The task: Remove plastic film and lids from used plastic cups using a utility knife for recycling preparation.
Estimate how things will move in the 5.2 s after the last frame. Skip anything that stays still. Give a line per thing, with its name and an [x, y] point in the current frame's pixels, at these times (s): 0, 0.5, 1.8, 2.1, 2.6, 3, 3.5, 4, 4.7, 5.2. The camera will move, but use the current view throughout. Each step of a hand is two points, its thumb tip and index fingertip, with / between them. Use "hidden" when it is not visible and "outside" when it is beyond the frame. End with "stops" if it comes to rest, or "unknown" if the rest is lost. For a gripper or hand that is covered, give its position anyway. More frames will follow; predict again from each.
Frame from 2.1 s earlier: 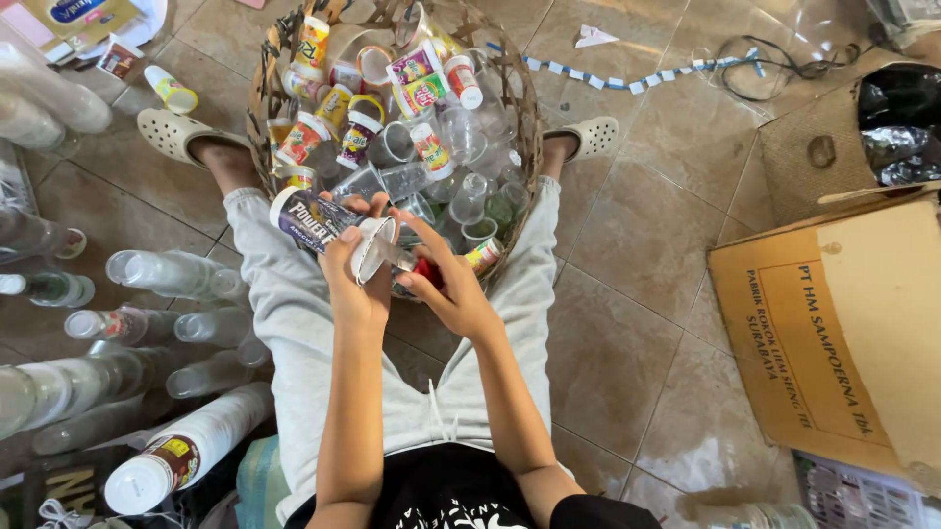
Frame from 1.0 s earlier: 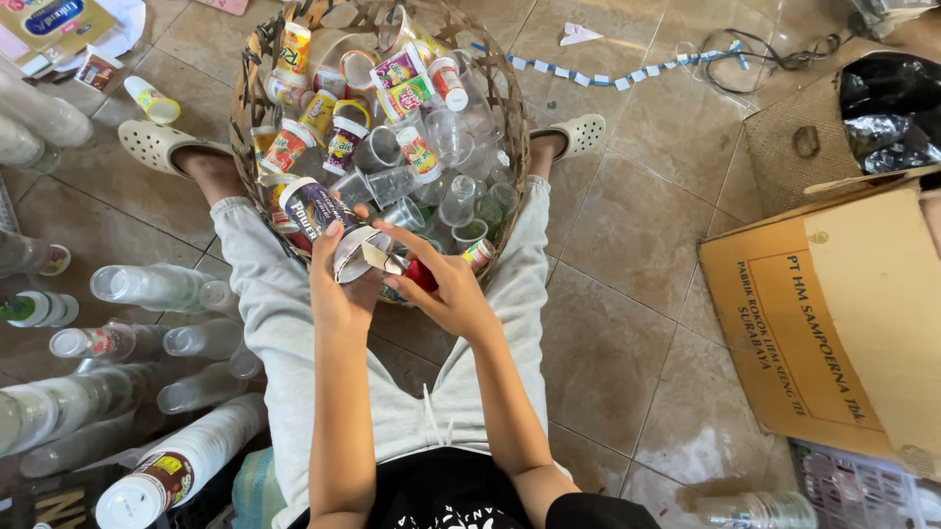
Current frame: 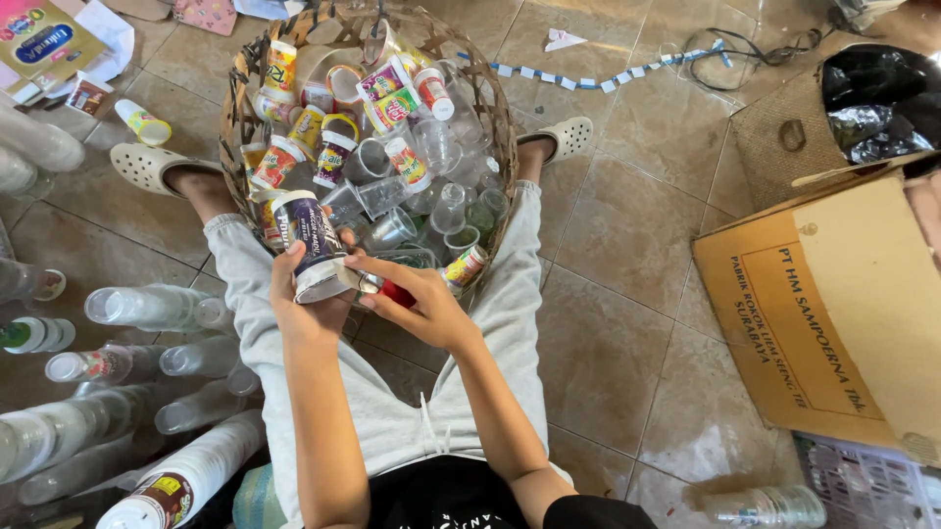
purple Power F plastic cup: [312, 244] [295, 245] [259, 261] [274, 257] [297, 251] [313, 252] [351, 236] [359, 244] stops
red utility knife: [387, 289] [379, 289] [361, 300] [373, 295] [400, 293] [416, 277] [427, 282] [432, 272] [432, 278] hidden
left hand: [293, 243]/[325, 215] [277, 247]/[303, 208] [272, 235]/[263, 234] [292, 228]/[272, 232] [315, 233]/[271, 222] [335, 232]/[287, 221] [380, 232]/[348, 206] [398, 238]/[361, 210] [405, 244]/[373, 214] [400, 244]/[369, 214]
right hand: [366, 299]/[353, 257] [360, 304]/[352, 255] [333, 308]/[332, 241] [349, 306]/[351, 237] [379, 304]/[375, 264] [393, 292]/[381, 277] [405, 295]/[393, 282] [423, 280]/[408, 262] [416, 278]/[399, 266] [416, 294]/[404, 280]

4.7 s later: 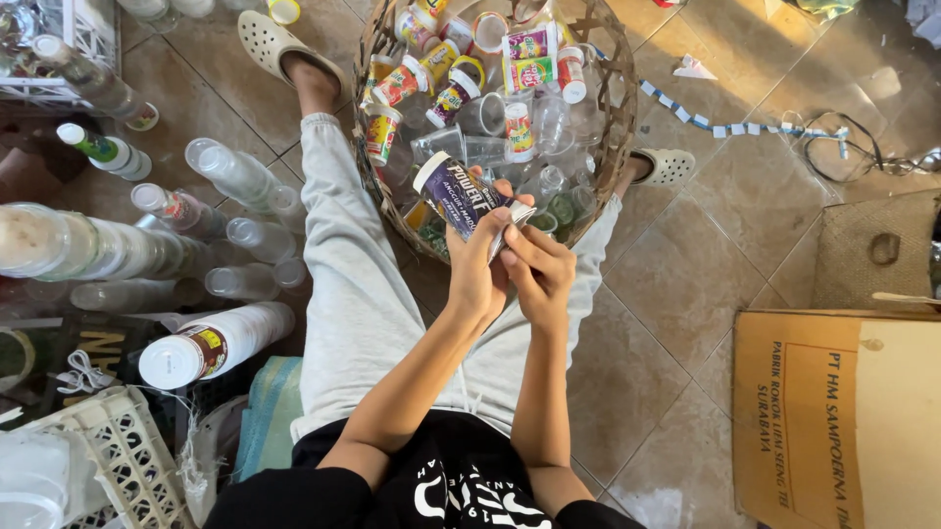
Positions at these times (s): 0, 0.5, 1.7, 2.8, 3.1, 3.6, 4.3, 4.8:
purple Power F plastic cup: [469, 200] [464, 196] [479, 188] [456, 204] [458, 207] [465, 209] [479, 190] [480, 181]
left hand: [507, 212]/[479, 173] [503, 210]/[475, 172] [503, 190]/[500, 185] [499, 198]/[464, 184] [504, 211]/[465, 188] [504, 211]/[484, 192] [499, 195]/[497, 179] [497, 183]/[494, 175]
right hand: [505, 248]/[495, 231] [496, 263]/[491, 247] [497, 253]/[491, 233] [509, 236]/[510, 209] [515, 242]/[517, 215] [507, 250]/[511, 229] [505, 242]/[504, 224] [495, 247]/[487, 230]

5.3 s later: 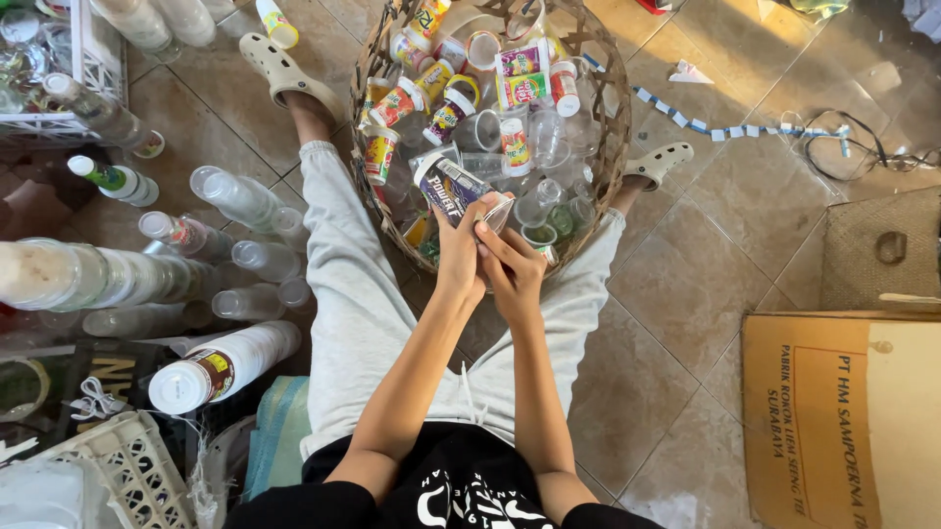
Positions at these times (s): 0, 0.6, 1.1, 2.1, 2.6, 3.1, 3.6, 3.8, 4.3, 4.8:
purple Power F plastic cup: [460, 193] [459, 204] [465, 201] [478, 196] [470, 202] [471, 203] [472, 205] [476, 209] [480, 200] [488, 204]
left hand: [494, 197]/[450, 178] [499, 208]/[464, 188] [495, 205]/[475, 184] [505, 197]/[487, 182] [510, 206]/[473, 190] [503, 203]/[472, 186] [506, 209]/[478, 195] [498, 208]/[485, 197] [492, 195]/[498, 186] [518, 215]/[501, 191]
right hand: [480, 248]/[475, 227] [500, 242]/[496, 222] [500, 251]/[498, 230] [496, 254]/[493, 236] [496, 256]/[498, 233] [499, 252]/[494, 233] [514, 245]/[514, 224] [497, 263]/[498, 243] [495, 265]/[494, 248] [503, 260]/[505, 249]

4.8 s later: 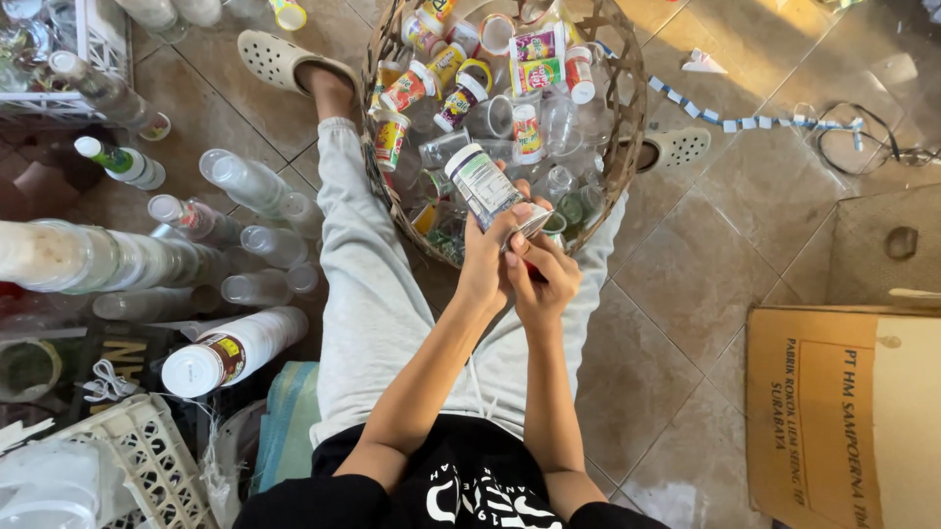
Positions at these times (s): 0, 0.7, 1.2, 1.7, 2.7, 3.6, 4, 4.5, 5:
purple Power F plastic cup: [493, 193] [480, 192] [476, 195] [482, 194] [485, 192] [476, 189] [477, 195] [476, 198] [475, 207]
left hand: [523, 203]/[506, 179] [512, 195]/[496, 176] [499, 187]/[499, 179] [528, 194]/[509, 185] [518, 187]/[505, 179] [512, 191]/[489, 179] [516, 201]/[503, 182] [519, 213]/[486, 179] [519, 216]/[482, 179]
right hand: [507, 250]/[510, 238] [502, 247]/[503, 235] [496, 246]/[497, 242] [527, 231]/[524, 224] [509, 242]/[510, 236] [511, 229]/[509, 221] [522, 233]/[519, 239] [525, 234]/[519, 233] [537, 231]/[526, 239]

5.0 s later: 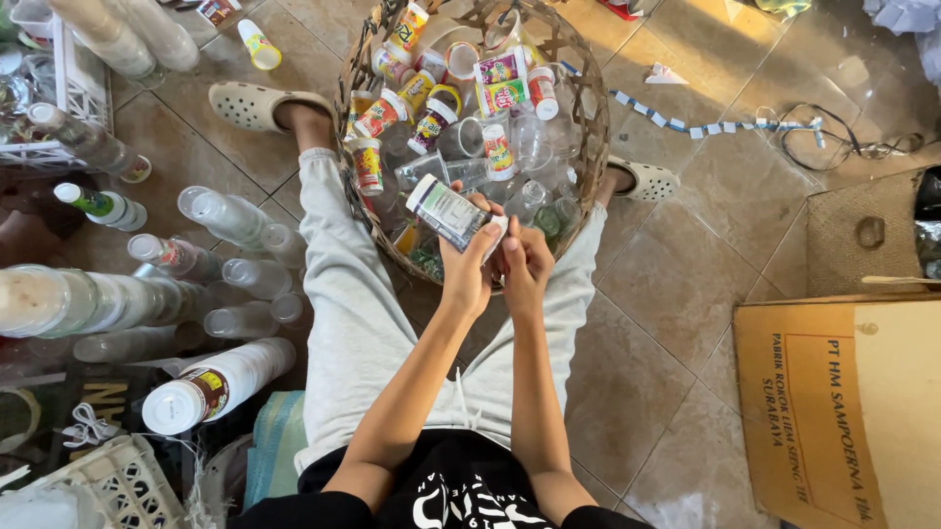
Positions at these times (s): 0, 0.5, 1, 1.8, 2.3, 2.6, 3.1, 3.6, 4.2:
purple Power F plastic cup: [453, 216] [449, 204] [450, 209] [431, 195] [429, 210] [426, 232] [432, 237] [435, 226] [434, 221]
left hand: [497, 223]/[459, 188] [488, 209]/[454, 178] [492, 215]/[454, 181] [485, 205]/[423, 160] [481, 226]/[409, 167] [483, 228]/[399, 185] [488, 235]/[404, 192] [485, 233]/[428, 180] [475, 216]/[428, 181]
right hand: [517, 236]/[507, 245] [495, 234]/[492, 239] [509, 230]/[499, 234] [505, 252]/[498, 239] [502, 265]/[530, 207] [496, 269]/[510, 222] [508, 256]/[504, 226] [511, 264]/[528, 215] [490, 272]/[514, 221]

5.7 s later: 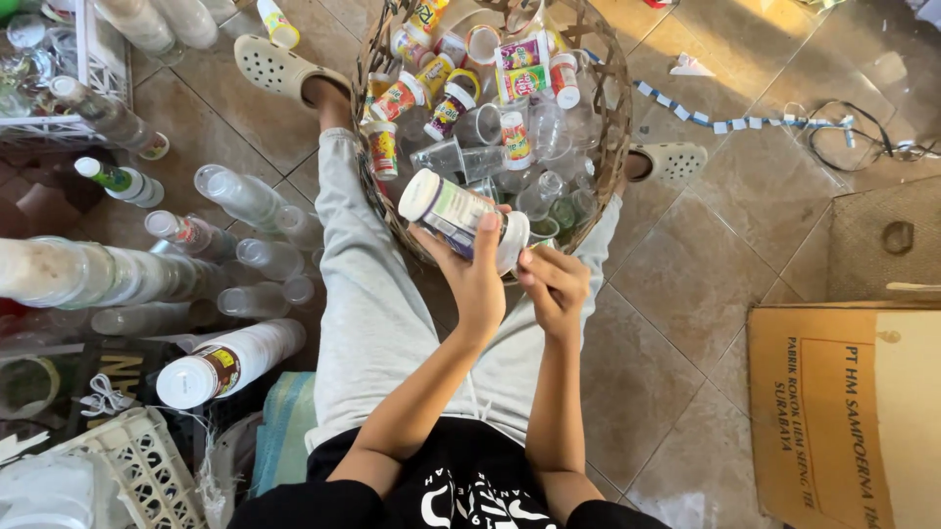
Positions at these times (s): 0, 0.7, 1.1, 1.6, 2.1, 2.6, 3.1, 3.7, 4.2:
purple Power F plastic cup: [460, 219] [471, 215] [462, 217] [464, 216] [462, 215] [465, 212] [473, 213] [459, 195] [454, 184]
red utility knife: [535, 273] hidden hidden hidden hidden [524, 259] [539, 263] [522, 257] [521, 246]
left hand: [492, 221]/[435, 200] [500, 212]/[486, 201] [498, 209]/[485, 200] [507, 215]/[495, 205] [496, 217]/[489, 207] [495, 213]/[487, 202] [503, 220]/[481, 177] [484, 220]/[434, 157] [477, 202]/[443, 146]
right hand: [516, 271]/[511, 255] [503, 268]/[498, 249] [507, 252]/[503, 233] [519, 249]/[509, 254] [506, 256]/[506, 234] [522, 250]/[520, 224] [553, 241]/[552, 213] [524, 264]/[524, 216] [523, 251]/[515, 216]

